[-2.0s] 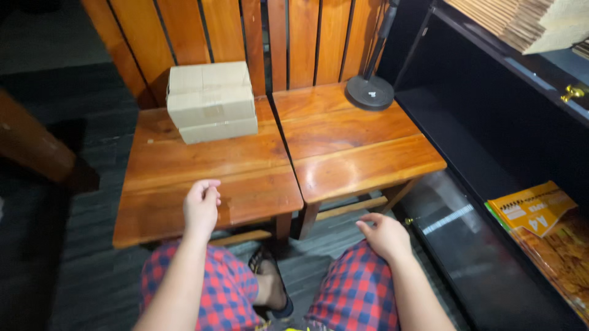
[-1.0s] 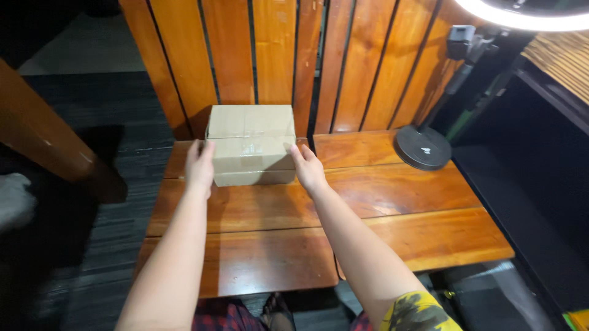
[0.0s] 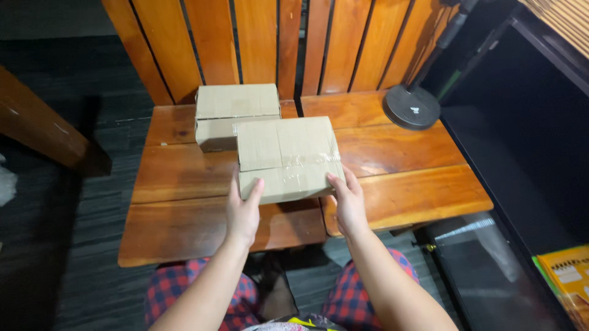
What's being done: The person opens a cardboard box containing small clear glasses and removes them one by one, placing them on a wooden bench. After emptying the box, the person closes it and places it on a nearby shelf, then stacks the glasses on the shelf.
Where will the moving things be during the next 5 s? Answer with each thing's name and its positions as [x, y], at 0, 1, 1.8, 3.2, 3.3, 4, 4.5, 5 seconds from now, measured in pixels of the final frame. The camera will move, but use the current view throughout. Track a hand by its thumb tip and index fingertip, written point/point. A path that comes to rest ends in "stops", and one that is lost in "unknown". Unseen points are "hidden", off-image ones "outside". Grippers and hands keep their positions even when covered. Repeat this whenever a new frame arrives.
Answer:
cardboard box with dividers: [290, 159] [314, 194] [311, 195] [313, 197] stops
left hand: [263, 177]/[237, 163] [289, 213]/[263, 194] [270, 131]/[260, 130] [268, 231]/[262, 214] [265, 230]/[264, 214] [264, 260]/[263, 256] [278, 304]/[275, 286] [270, 225]/[269, 220]
right hand: [328, 174]/[334, 162] [349, 212]/[356, 199] [351, 213]/[360, 191] [363, 209]/[363, 201] [367, 208]/[361, 201] [371, 236]/[376, 236] [356, 286]/[353, 267] [352, 273]/[359, 254]

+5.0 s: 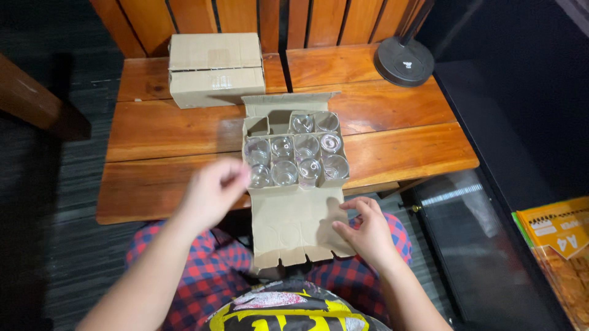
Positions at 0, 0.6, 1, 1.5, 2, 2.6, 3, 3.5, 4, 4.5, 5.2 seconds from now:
small clear glass: [335, 167] [335, 167] [335, 167] [335, 167] [335, 167] [337, 165] [338, 165] [337, 159] [390, 141] [430, 109] [439, 79]
left hand: [250, 178]/[249, 173] [262, 72]/[262, 75] [264, 75]/[269, 65] [288, 89]/[290, 62] [329, 180]/[326, 160] [333, 177]/[325, 159] [333, 179]/[327, 158] [340, 172]/[333, 148] [395, 154]/[390, 126] [422, 119]/[420, 110] [430, 91]/[423, 83]
right hand: [335, 227]/[343, 209] [337, 231]/[341, 216] [339, 226]/[343, 215] [349, 215]/[351, 206] [347, 179]/[348, 160] [345, 179]/[345, 154] [340, 186]/[339, 154] [343, 176]/[344, 148] [378, 165]/[392, 128] [418, 120]/[443, 99] [433, 84]/[451, 75]

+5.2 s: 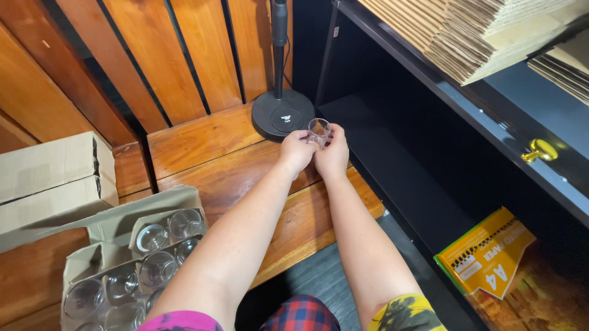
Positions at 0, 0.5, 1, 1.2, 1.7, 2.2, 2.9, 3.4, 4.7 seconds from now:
small clear glass: [166, 306] [166, 306] [166, 306] [166, 306] [164, 304] [165, 303] [171, 296] [214, 269] [300, 151]
left hand: [317, 143]/[310, 134] [321, 176]/[314, 159] [198, 314]/[203, 276] outside/[142, 296] [155, 323]/[152, 295] [157, 325]/[151, 296] [149, 307]/[147, 286] [197, 281]/[211, 262] [304, 164]/[294, 147]
right hand: [312, 140]/[327, 126] [319, 163]/[331, 150] [228, 264]/[231, 252] [188, 302]/[183, 286] outside/[164, 294] [164, 330]/[166, 295] outside/[162, 288] [195, 306]/[229, 265] [296, 163]/[307, 148]

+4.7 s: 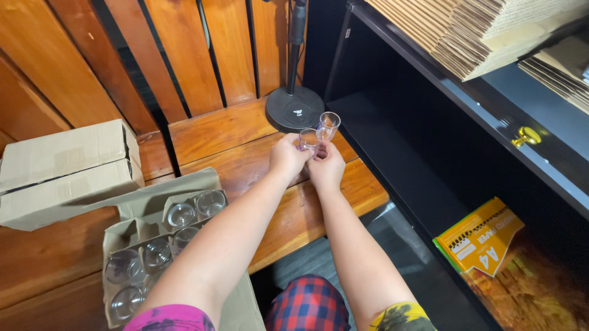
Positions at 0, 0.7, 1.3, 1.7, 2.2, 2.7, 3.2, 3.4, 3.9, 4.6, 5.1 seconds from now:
small clear glass: [159, 289] [159, 289] [159, 289] [159, 289] [159, 289] [159, 289] [157, 288] [154, 288] [154, 289] [147, 279] [216, 241]
left hand: [314, 154]/[304, 139] [312, 139]/[303, 132] [312, 153]/[303, 146] [296, 201]/[296, 189] [238, 290]/[231, 260] [143, 307]/[146, 277] [141, 311]/[141, 277] [140, 312]/[141, 280] [145, 311]/[143, 280] [143, 300]/[133, 262] [217, 259]/[203, 221]
right hand: [306, 153]/[317, 140] [309, 140]/[320, 132] [310, 153]/[322, 142] [290, 200]/[304, 182] [221, 278]/[232, 249] [177, 297]/[167, 275] [171, 301]/[169, 273] [170, 299]/[170, 271] [172, 302]/[167, 274] [159, 299]/[152, 258] [212, 265]/[225, 214]

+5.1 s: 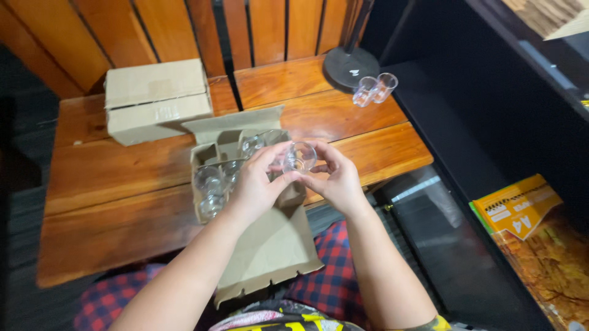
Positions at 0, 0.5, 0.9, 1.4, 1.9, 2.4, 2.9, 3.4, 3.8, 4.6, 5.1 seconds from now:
small clear glass: [298, 159] [336, 123] [344, 97] stops
small clear glass: [258, 167] [258, 167] [258, 167] [258, 167] [258, 167] [258, 167] [258, 167] [258, 168] [258, 168] [267, 163] [300, 144]
left hand: [297, 174]/[289, 142] [338, 136]/[331, 110] [348, 108]/[339, 86] [352, 101]/[341, 85] [350, 96]/[335, 84] [342, 131]/[331, 118] [265, 187]/[260, 171] [252, 183]/[243, 164] [254, 183]/[245, 163] [260, 183]/[249, 155] [302, 160]/[290, 128]
right hand: [292, 179]/[306, 139] [332, 135]/[349, 111] [343, 107]/[356, 93] [346, 96]/[355, 90] [346, 97]/[356, 97] [334, 133]/[343, 124] [297, 170]/[303, 158] [265, 188]/[269, 157] [260, 183]/[267, 159] [267, 181]/[268, 153] [299, 162]/[313, 130]

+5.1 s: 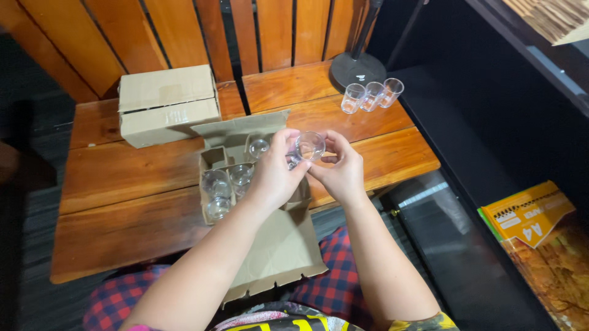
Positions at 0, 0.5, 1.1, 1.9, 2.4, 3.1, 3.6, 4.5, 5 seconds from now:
small clear glass: [306, 148] [335, 125] [333, 104] [334, 97] [333, 102] stops
small clear glass: hidden hidden hidden hidden hidden [289, 167] [289, 168] [329, 159] [363, 159]
left hand: [308, 164]/[296, 132] [338, 137]/[329, 118] [340, 116]/[327, 100] [340, 106]/[323, 95] [333, 132]/[321, 119] [281, 177]/[277, 164] [277, 175]/[277, 164] [315, 154]/[308, 159] [367, 163]/[348, 152]
right hand: [306, 166]/[320, 135] [332, 137]/[348, 117] [335, 111]/[343, 104] [336, 104]/[341, 105] [327, 131]/[334, 126] [291, 182]/[297, 160] [282, 183]/[294, 161] [310, 168]/[333, 151] [352, 173]/[375, 150]

